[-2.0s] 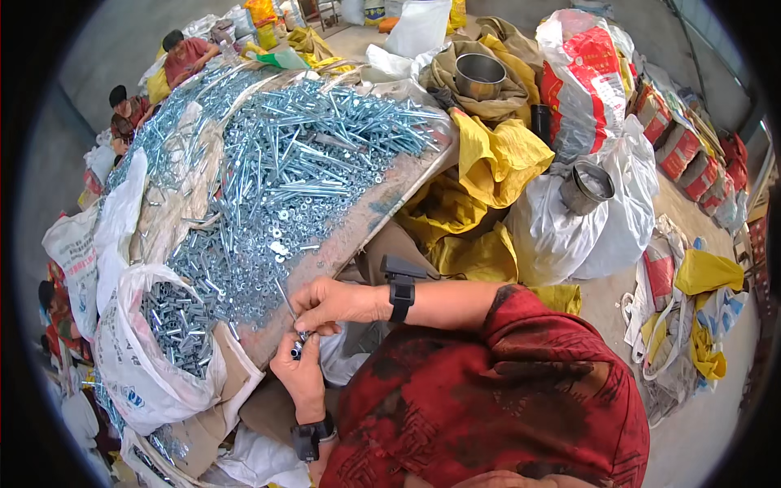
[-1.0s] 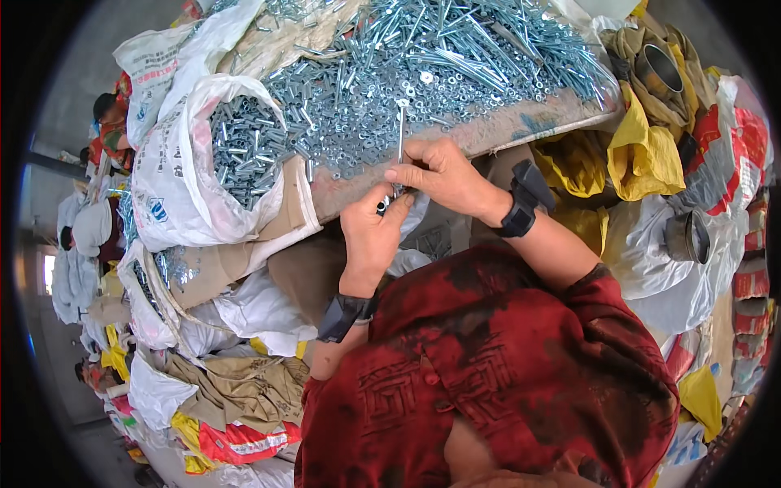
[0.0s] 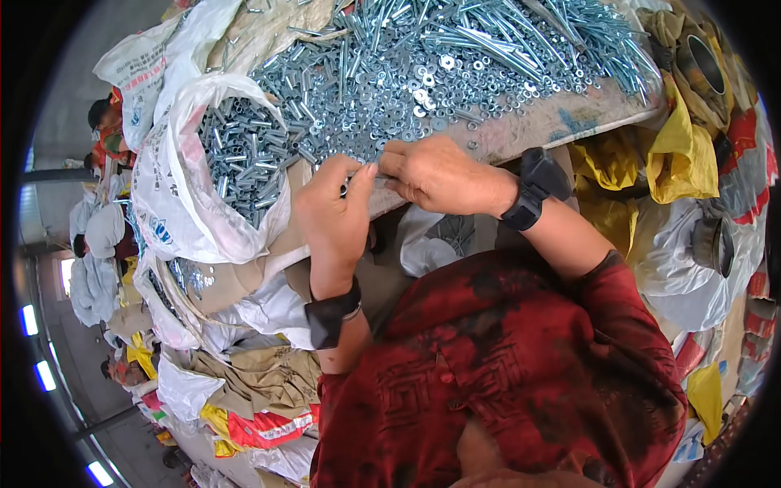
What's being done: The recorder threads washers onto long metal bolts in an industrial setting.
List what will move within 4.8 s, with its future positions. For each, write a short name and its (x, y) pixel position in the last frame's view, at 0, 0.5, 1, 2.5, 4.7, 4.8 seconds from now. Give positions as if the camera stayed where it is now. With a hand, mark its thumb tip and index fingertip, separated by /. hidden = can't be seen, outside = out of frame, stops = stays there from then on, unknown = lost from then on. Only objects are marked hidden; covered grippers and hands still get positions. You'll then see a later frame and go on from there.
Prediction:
handful of short metal sleeves: (344, 189) (344, 191) (344, 193) hidden (352, 216) (352, 218)
left hand: (371, 166)/(361, 173) (385, 164)/(369, 167) (371, 171)/(357, 176) (364, 172)/(348, 178) (379, 202)/(371, 201) (375, 205)/(366, 203)
right hand: (392, 190)/(397, 173) (415, 186)/(413, 177) (420, 135)/(404, 125) (422, 140)/(414, 131) unknown

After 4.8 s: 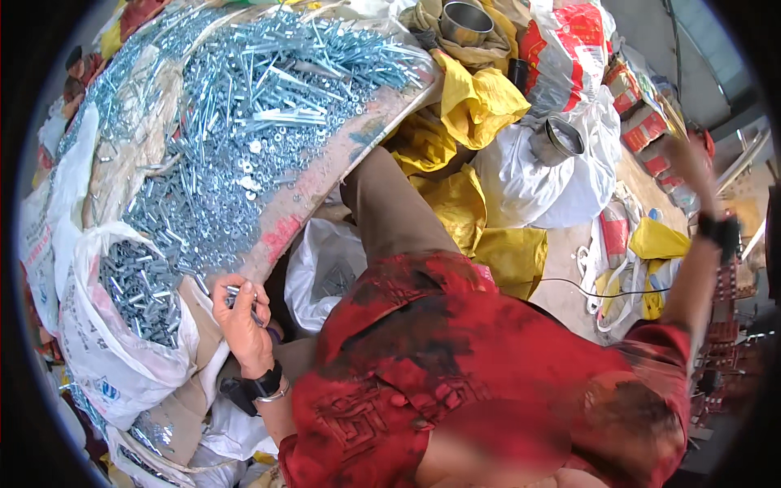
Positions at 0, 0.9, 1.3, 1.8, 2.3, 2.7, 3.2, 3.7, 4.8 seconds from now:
handful of short metal sleeves: (238, 300) (288, 299) (298, 306) (294, 304) (235, 329) (261, 265) (273, 286) (278, 289) (294, 299)
long metal bolt: hidden hidden hidden hidden hidden hidden hidden (325, 125) (263, 271)
left hand: (248, 282)/(242, 285) (294, 284)/(290, 283) (300, 293)/(295, 292) (309, 294)/(308, 290) (232, 318)/(222, 307) (272, 248)/(269, 244) (249, 267)/(260, 266) (252, 274)/(267, 267) (286, 269)/(293, 271)
right hand: (663, 156)/(663, 154) (473, 259)/(470, 257) (484, 259)/(483, 259) (462, 227)/(463, 219) (298, 156)/(299, 149) (289, 233)/(291, 219) (324, 124)/(325, 116) (316, 132)/(316, 129) (300, 259)/(312, 257)

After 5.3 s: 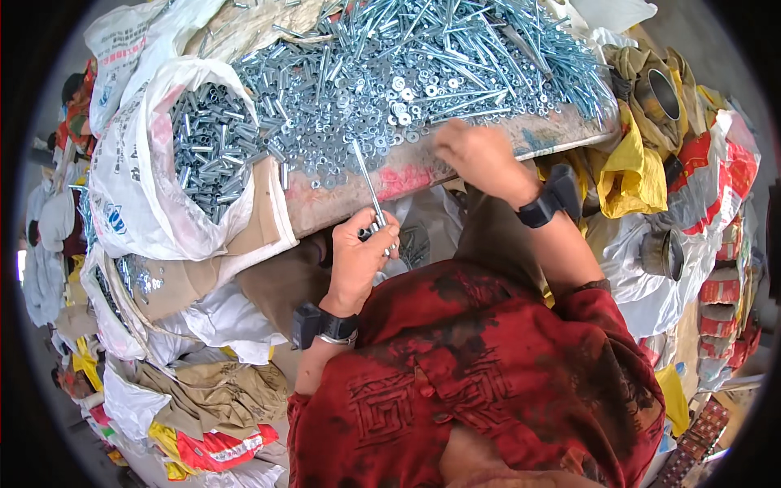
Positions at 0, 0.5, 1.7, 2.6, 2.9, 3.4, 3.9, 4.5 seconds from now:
handful of short metal sleeves: (367, 233) (359, 235) hidden (374, 248) (383, 251) (378, 244) (384, 250) (396, 266)
long metal bolt: (371, 189) (356, 193) (398, 216) (400, 199) (415, 212) (401, 222) (424, 194) (437, 215)
left hand: (398, 227)/(398, 226) (387, 224)/(387, 224) (386, 243)/(376, 238) (389, 245)/(384, 238) (397, 251)/(388, 245) (405, 237)/(399, 232) (410, 249)/(402, 252) (410, 248)/(411, 226)
right hand: (445, 151)/(441, 145) (422, 143)/(421, 135) (417, 173)/(418, 184) (410, 169)/(404, 166) (427, 194)/(420, 191) (427, 229)/(376, 227) (457, 166)/(421, 174) (420, 222)/(432, 225)

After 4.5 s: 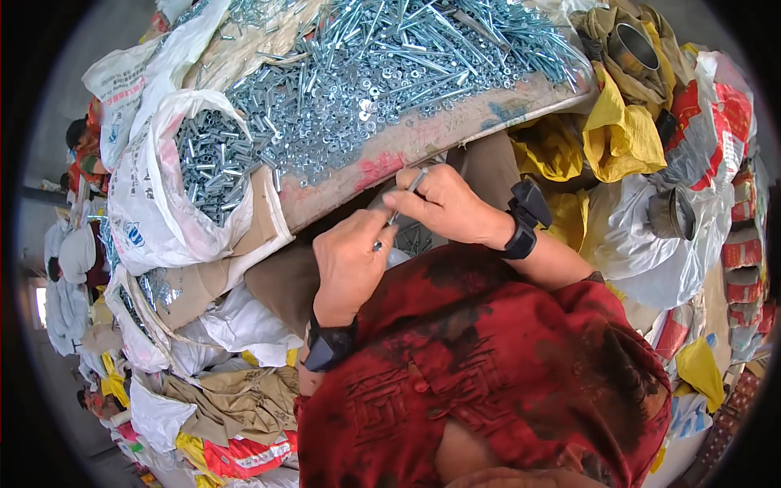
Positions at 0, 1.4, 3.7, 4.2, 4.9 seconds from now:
handful of short metal sleeves: (377, 245) (343, 239) (370, 240) (348, 227) (347, 222)
long metal bolt: hidden (420, 144) (336, 198) stops
left hand: (389, 227)/(386, 206) (326, 212)/(341, 193) (365, 212)/(374, 217) stops
right hand: (388, 199)/(406, 203) (412, 149)/(416, 139) (338, 201)/(334, 167) (415, 121)/(418, 117) (392, 125)/(396, 121)

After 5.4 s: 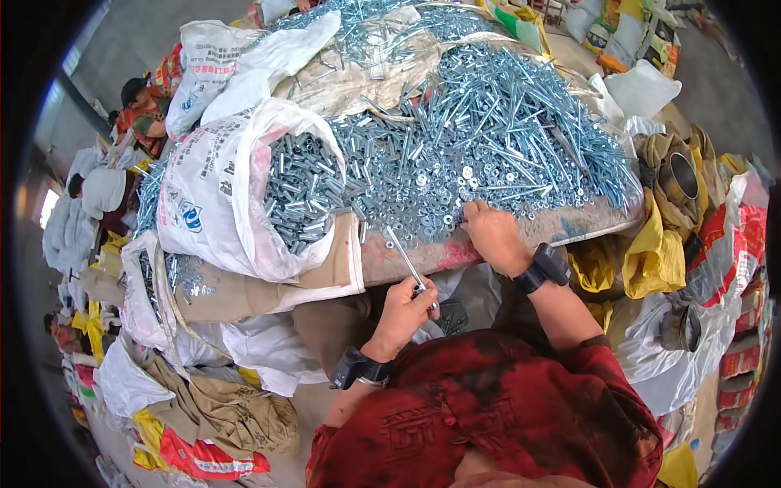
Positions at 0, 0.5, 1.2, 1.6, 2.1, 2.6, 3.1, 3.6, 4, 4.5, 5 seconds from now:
handful of short metal sleeves: (419, 289) (419, 299) (421, 301) (424, 298) (427, 294) (430, 290) (435, 294) (434, 290) (432, 301) (416, 296) hidden
long metal bolt: (410, 266) (420, 267) (423, 268) (425, 267) (452, 286) (438, 258) (446, 262) (467, 261) (454, 255) (438, 249) (469, 263)
left hand: (436, 289)/(436, 289) (435, 302)/(440, 293) (436, 305)/(441, 297) (422, 301)/(419, 291) (432, 307)/(429, 297) (445, 298)/(451, 290) (446, 299)/(447, 292) (450, 299)/(443, 289) (448, 294)/(443, 286) (438, 293)/(427, 291) (446, 295)/(441, 285)
right hand: (464, 226)/(473, 217) (473, 231)/(475, 227) (473, 243)/(473, 237) (471, 238)/(471, 235) (479, 265)/(476, 266) (512, 203)/(518, 200) (505, 207)/(508, 203) (474, 258)/(470, 256) (433, 276)/(419, 272) (467, 249)/(451, 248) (459, 265)/(473, 268)

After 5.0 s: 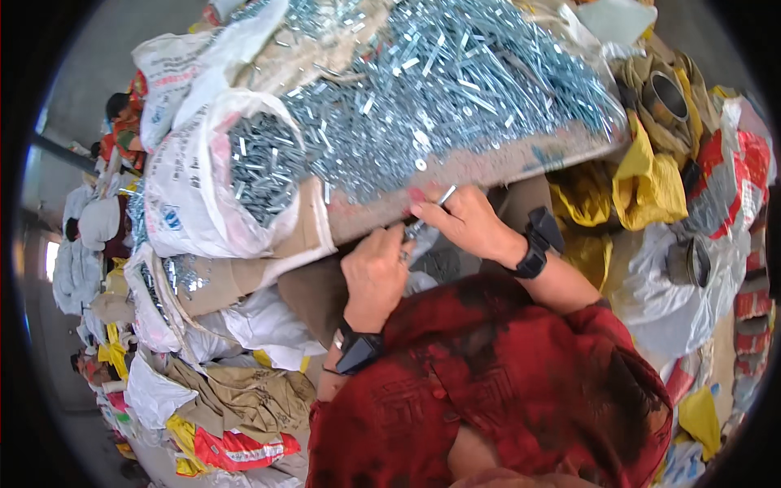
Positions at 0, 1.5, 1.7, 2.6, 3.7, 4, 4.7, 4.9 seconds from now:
handful of short metal sleeves: hidden (394, 243) (393, 247) (386, 263) (397, 265) (350, 255) (395, 260) hidden
long metal bolt: hidden (450, 191) (454, 205) (461, 211) (447, 233) (390, 231) (375, 219) (377, 218)
left hand: (413, 246)/(404, 236) (405, 245)/(404, 240) (411, 246)/(411, 243) (377, 235)/(396, 224) (381, 229)/(402, 234) (336, 224)/(350, 221) (398, 231)/(403, 237) (401, 235)/(404, 239)
right hand: (417, 212)/(437, 214) (480, 169)/(470, 165) (490, 182)/(477, 176) (497, 172)/(481, 182) (468, 228)/(462, 219) (434, 240)/(439, 249) (476, 153)/(458, 142) (471, 151)/(463, 143)

